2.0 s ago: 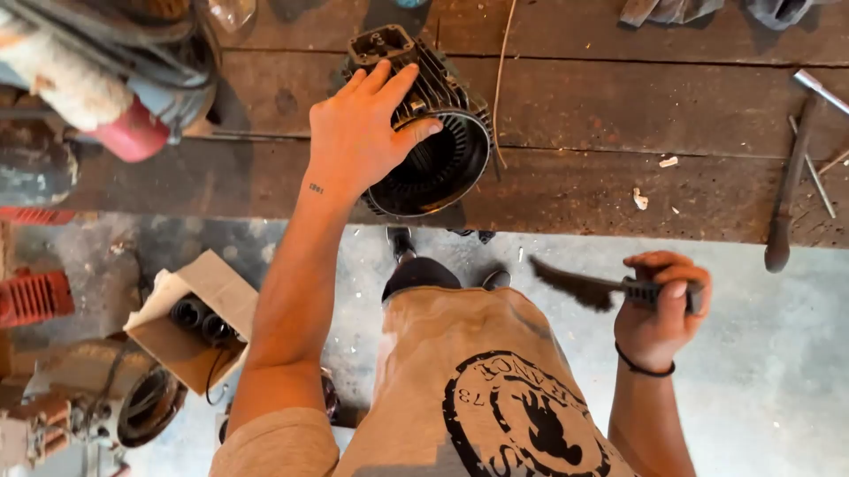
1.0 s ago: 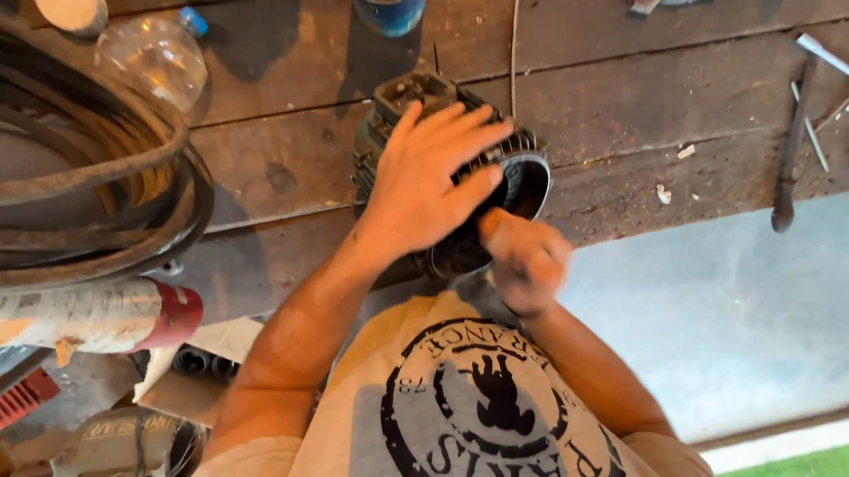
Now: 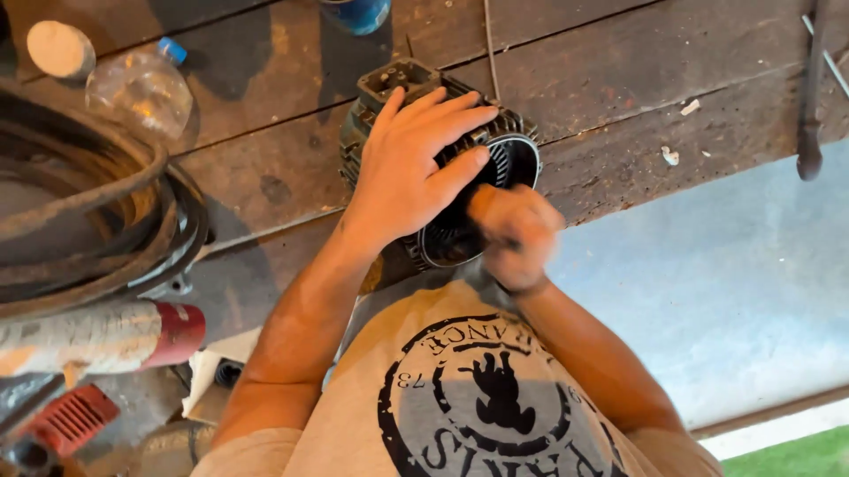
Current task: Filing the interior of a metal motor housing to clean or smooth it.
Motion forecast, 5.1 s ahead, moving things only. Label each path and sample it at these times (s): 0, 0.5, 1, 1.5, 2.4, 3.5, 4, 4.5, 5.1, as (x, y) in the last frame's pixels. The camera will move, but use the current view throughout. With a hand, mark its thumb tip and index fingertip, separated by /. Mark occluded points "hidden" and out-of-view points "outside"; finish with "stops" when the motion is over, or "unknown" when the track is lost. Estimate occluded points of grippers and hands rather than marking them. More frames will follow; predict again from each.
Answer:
finned metal motor housing: (440, 166) (444, 164) (444, 162) (440, 159) (451, 159) (469, 174) (466, 172) (465, 177) (452, 175)
black-handled wire brush: (496, 236) hidden hidden hidden hidden hidden (506, 236) (468, 206) (459, 232)
left hand: (483, 149)/(493, 111) (478, 140)/(488, 94) (478, 142)/(483, 102) (478, 148)/(486, 109) (466, 149)/(468, 109) (476, 150)/(477, 115) (470, 145)/(472, 116) (462, 146)/(461, 118) (443, 167)/(448, 123)
right hand: (499, 238)/(488, 225) (480, 183)/(469, 216) (503, 172)/(489, 222) (519, 186)/(496, 226) (522, 189)/(495, 231) (509, 156)/(482, 205) (601, 191)/(546, 237) (513, 150)/(478, 189) (496, 200)/(475, 232)

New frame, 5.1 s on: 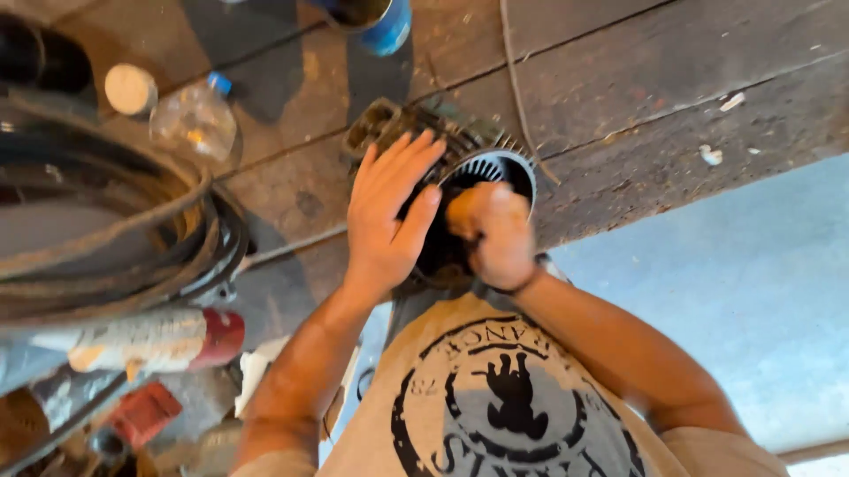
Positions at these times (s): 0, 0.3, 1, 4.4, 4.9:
finned metal motor housing: (448, 189) (451, 195) (396, 258) (458, 325) (458, 321)
black-handled wire brush: (470, 242) (472, 249) (425, 349) (479, 338) (467, 341)
left hand: (438, 182)/(444, 140) (431, 200)/(435, 158) (398, 225)/(424, 232) (415, 318)/(406, 321) unknown
right hand: (505, 210)/(486, 242) (503, 210)/(492, 260) (436, 388)/(449, 366) (482, 361)/(482, 321) (468, 359)/(470, 316)

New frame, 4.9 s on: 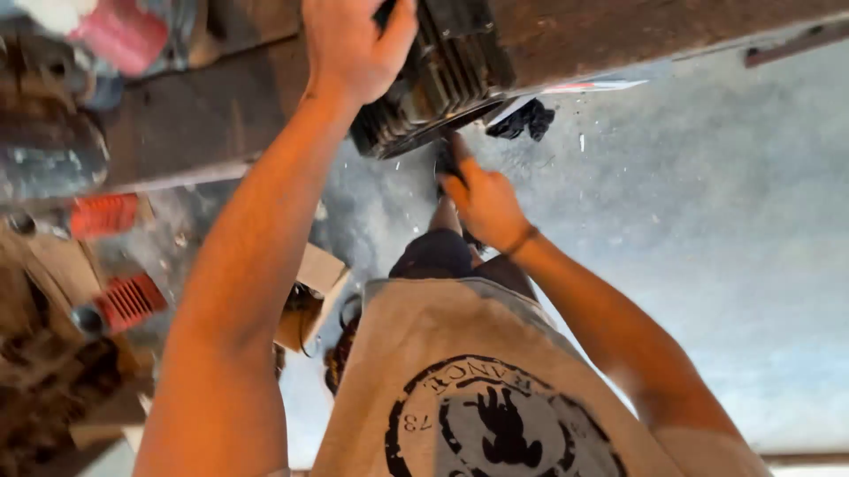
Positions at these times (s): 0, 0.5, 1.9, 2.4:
finned metal motor housing: (434, 82) (434, 64) (403, 61) (388, 52)
black-handled wire brush: (447, 159) (441, 144) hidden (432, 149)
right hand: (446, 179)/(455, 129) (438, 158)/(449, 112) (409, 137)/(431, 146) (417, 160)/(417, 153)

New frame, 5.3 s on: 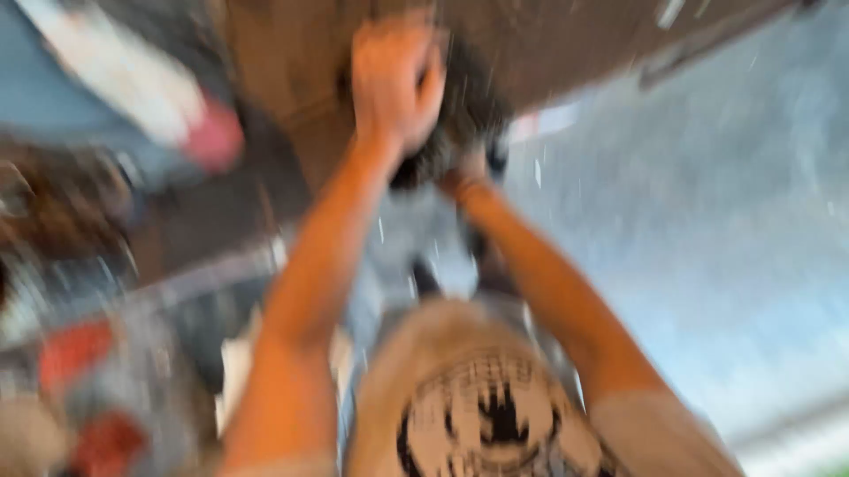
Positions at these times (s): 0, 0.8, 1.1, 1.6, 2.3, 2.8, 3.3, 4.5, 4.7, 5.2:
finned metal motor housing: (431, 106) (363, 279) (359, 274) (353, 260) (356, 254) (390, 221) (384, 211) (385, 217) (396, 201) (428, 185)
black-handled wire brush: hidden hidden (403, 313) (394, 301) (408, 293) (439, 273) (425, 268) (448, 267) (457, 256) (475, 233)
left hand: (415, 119)/(419, 108) (341, 228)/(350, 222) (339, 229)/(345, 226) (335, 225)/(343, 219) (355, 211)/(355, 213) (427, 203)/(417, 182) (423, 192)/(419, 180) (431, 179)/(423, 182) (450, 167)/(438, 175) (439, 143)/(435, 135)
right hand: (453, 173)/(457, 152) (387, 308)/(389, 301) (410, 325)/(405, 304) (404, 323)/(400, 306) (412, 309)/(408, 289) (437, 281)/(435, 258) (421, 265)/(413, 247) (451, 274)/(439, 241) (430, 241)/(428, 230) (484, 245)/(476, 218)

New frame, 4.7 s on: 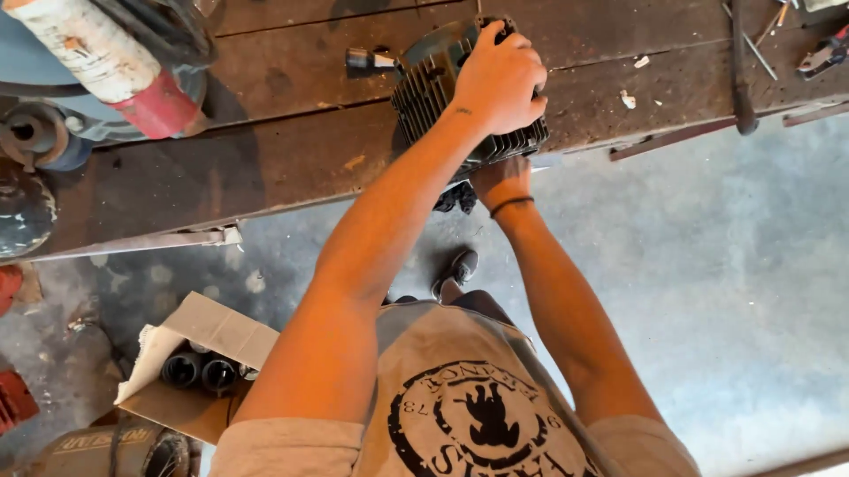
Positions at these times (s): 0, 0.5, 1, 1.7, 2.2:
finned metal motor housing: (470, 101) (515, 104) (520, 96) (522, 99) (559, 96)
black-handled wire brush: (494, 196) (528, 184) (523, 184) (515, 184) (532, 169)
left hand: (551, 98)/(532, 98) (559, 60)/(560, 48) (551, 64)/(558, 49) (566, 59)/(567, 49) (640, 60)/(616, 65)
right hand: (477, 164)/(482, 151) (528, 202)/(538, 168) (505, 171)/(501, 167) (512, 194)/(514, 163) (532, 169)/(535, 168)

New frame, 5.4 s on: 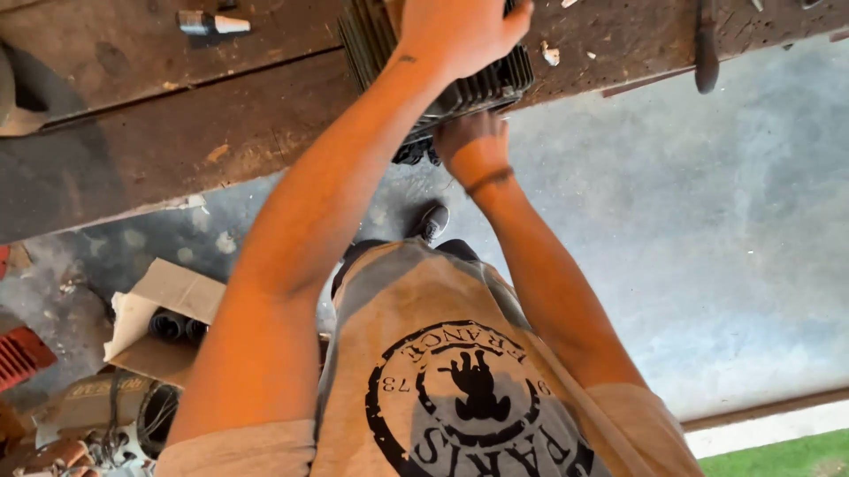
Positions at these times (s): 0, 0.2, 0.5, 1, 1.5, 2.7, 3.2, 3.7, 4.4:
finned metal motor housing: hidden (464, 34) (463, 40) (464, 38) (465, 36) (466, 46) (465, 54) (457, 43) (512, 37)
right hand: (440, 117)/(445, 95) (473, 151)/(480, 114) (467, 135)/(475, 124) (470, 152)/(479, 108) (473, 171)/(480, 118) (453, 112)/(456, 94) (471, 134)/(477, 124) (482, 157)/(495, 142) (501, 133)/(506, 137)

